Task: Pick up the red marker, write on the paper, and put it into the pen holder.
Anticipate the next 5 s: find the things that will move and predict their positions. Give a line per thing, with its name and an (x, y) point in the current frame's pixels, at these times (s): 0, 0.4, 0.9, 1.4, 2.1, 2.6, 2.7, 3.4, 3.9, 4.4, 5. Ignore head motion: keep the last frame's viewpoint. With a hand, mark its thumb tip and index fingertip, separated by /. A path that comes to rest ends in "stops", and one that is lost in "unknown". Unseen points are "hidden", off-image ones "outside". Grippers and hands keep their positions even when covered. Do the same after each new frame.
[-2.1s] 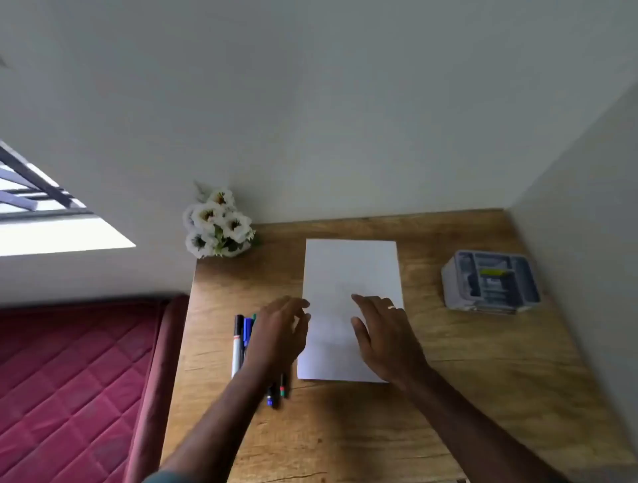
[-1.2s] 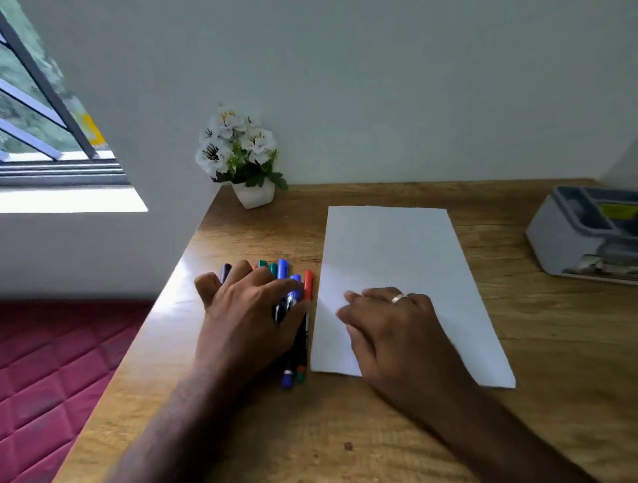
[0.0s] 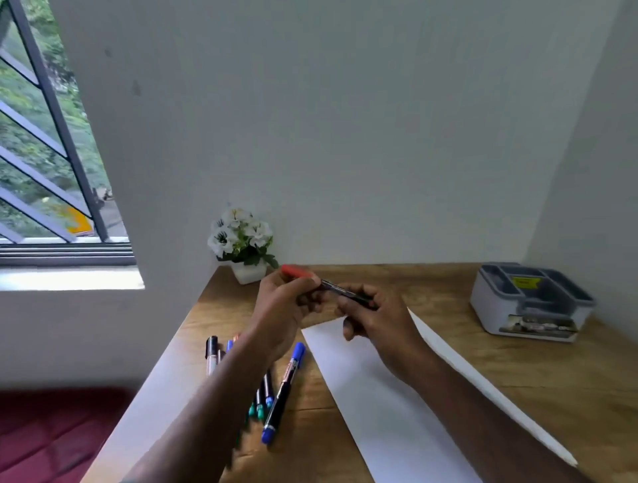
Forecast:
thin red marker: (331, 287) (366, 287) (381, 291) (386, 318) (393, 347) (373, 336) (372, 337) (368, 337) (370, 335) stops
left hand: (321, 283)/(316, 283) (339, 300)/(345, 301) (351, 304)/(368, 304) (307, 314)/(317, 323) (333, 347)/(307, 332) stops
right hand: (339, 301)/(333, 294) (364, 282)/(356, 287) (365, 282)/(357, 300) (361, 311)/(358, 315) (359, 349)/(353, 349) (336, 347)/(341, 358) (333, 348)/(339, 358) (328, 347)/(336, 358) (333, 347)/(339, 355) (336, 345)/(341, 356) (338, 341)/(344, 353)

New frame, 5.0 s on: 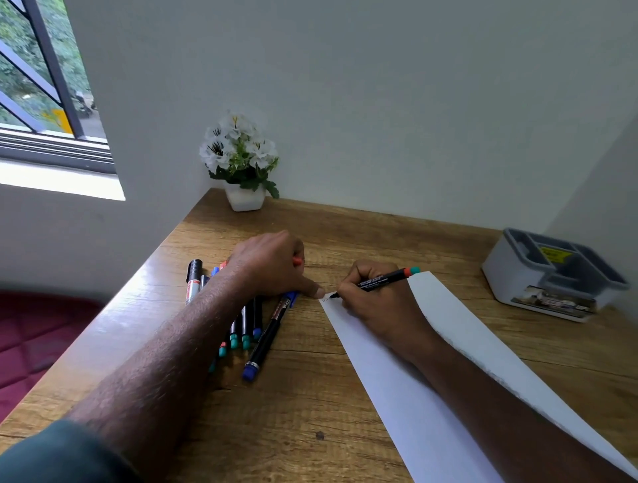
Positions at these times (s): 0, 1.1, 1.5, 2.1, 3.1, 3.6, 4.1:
thin red marker: (377, 282) (407, 269) (412, 270) (415, 267) (396, 261) (395, 253) (535, 229)
left hand: (326, 290)/(299, 269) (323, 248)/(314, 260) (326, 256)/(330, 245) (338, 259)/(347, 255) (349, 265)/(352, 266) (371, 255)/(373, 246) (473, 241)/(459, 240)
right hand: (339, 285)/(344, 299) (366, 266)/(370, 276) (373, 268)/(370, 271) (374, 260)/(374, 264) (351, 261)/(357, 258) (383, 250)/(380, 248) (513, 222)/(513, 214)

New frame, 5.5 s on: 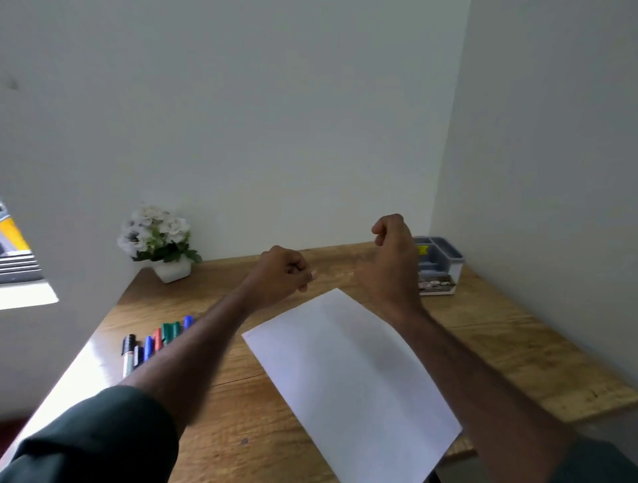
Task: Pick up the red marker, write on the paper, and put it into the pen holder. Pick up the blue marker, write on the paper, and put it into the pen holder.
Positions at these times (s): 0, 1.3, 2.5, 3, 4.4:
thick blue marker: hidden (247, 289) (298, 296) (294, 310) (290, 306)
left hand: (315, 273)/(305, 283) (243, 276)/(251, 281) (247, 312)/(218, 310) (253, 326)/(223, 315) (253, 327)/(220, 319)
right hand: (369, 264)/(371, 238) (247, 282)/(242, 297) (263, 292)/(274, 304) (269, 321)/(271, 321) (267, 317)/(275, 323)

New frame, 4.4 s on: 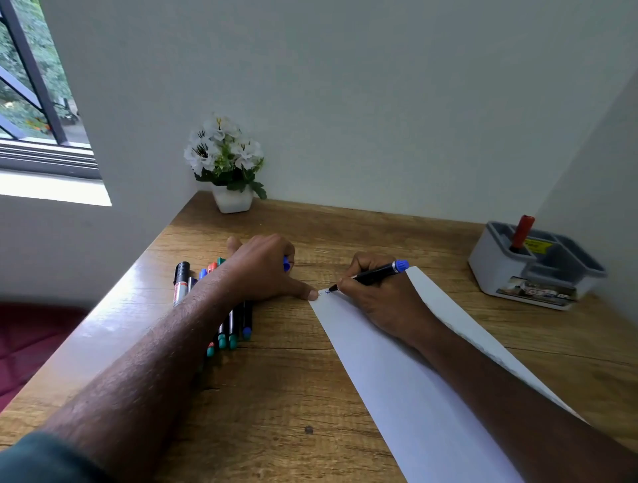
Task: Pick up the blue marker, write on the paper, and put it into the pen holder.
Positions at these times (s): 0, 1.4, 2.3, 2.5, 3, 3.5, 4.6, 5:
thick blue marker: (371, 276) (379, 271) (389, 268) (387, 263) (387, 259) (373, 256) (377, 253) (359, 244)
left hand: (321, 288)/(286, 270) (321, 289)/(285, 270) (304, 239)/(311, 254) (320, 245)/(324, 240) (320, 246)/(330, 241) (322, 244)/(332, 242) (330, 249)/(335, 244) (322, 223)/(317, 210)
right hand: (340, 282)/(350, 292) (348, 279)/(361, 288) (354, 265)/(364, 270) (365, 255)/(358, 258) (375, 252)/(371, 257) (369, 254)/(358, 248) (362, 248)/(356, 251) (372, 245)/(357, 239)

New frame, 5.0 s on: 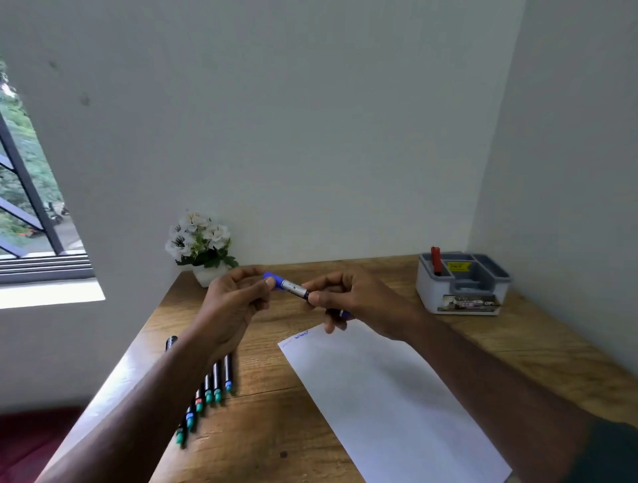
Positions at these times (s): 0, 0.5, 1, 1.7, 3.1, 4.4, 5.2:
thick blue marker: (305, 294) (394, 258) (444, 224) (436, 258) stops
thin blue marker: (227, 367) (227, 367) (227, 367) (227, 367) (241, 332) (348, 298) (340, 309)
left hand: (273, 283)/(272, 273) (381, 233)/(376, 224) (401, 259)/(401, 259) (378, 264)/(379, 265) (209, 322)/(202, 319) (300, 313)/(318, 298) (296, 347)/(277, 331)
right hand: (313, 293)/(304, 290) (393, 252)/(395, 254) (443, 224)/(449, 216) (453, 247)/(441, 242) (245, 334)/(253, 339) (336, 295)/(339, 305) (319, 324)/(323, 328)

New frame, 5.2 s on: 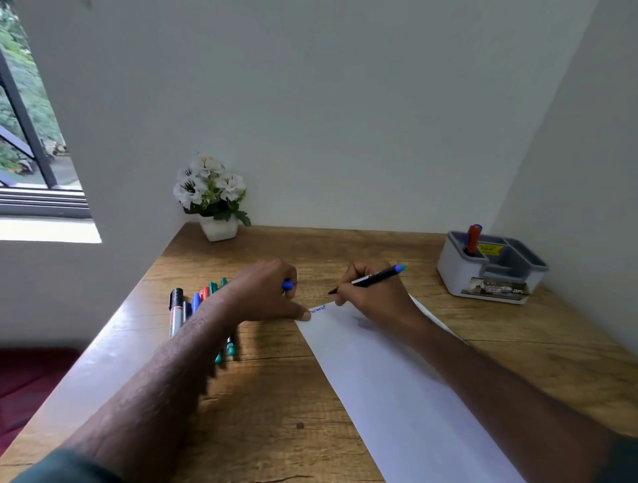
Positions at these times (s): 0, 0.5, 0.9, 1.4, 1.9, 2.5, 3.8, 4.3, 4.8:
thin blue marker: (369, 279) (367, 287) (367, 286) (368, 287) (369, 286) (372, 285) (383, 280) (382, 273) (363, 278)
left hand: (312, 314)/(292, 296) (310, 315)/(289, 295) (309, 315)/(287, 296) (309, 315)/(288, 296) (309, 315)/(288, 297) (309, 315)/(288, 298) (299, 275)/(314, 272) (310, 274)/(316, 271) (322, 282)/(330, 280)
right hand: (339, 293)/(344, 297) (340, 296)/(347, 304) (342, 298)/(349, 305) (341, 296)/(350, 305) (344, 296)/(352, 303) (345, 295)/(358, 301) (356, 278)/(355, 289) (358, 270)/(352, 273) (340, 280)/(344, 281)

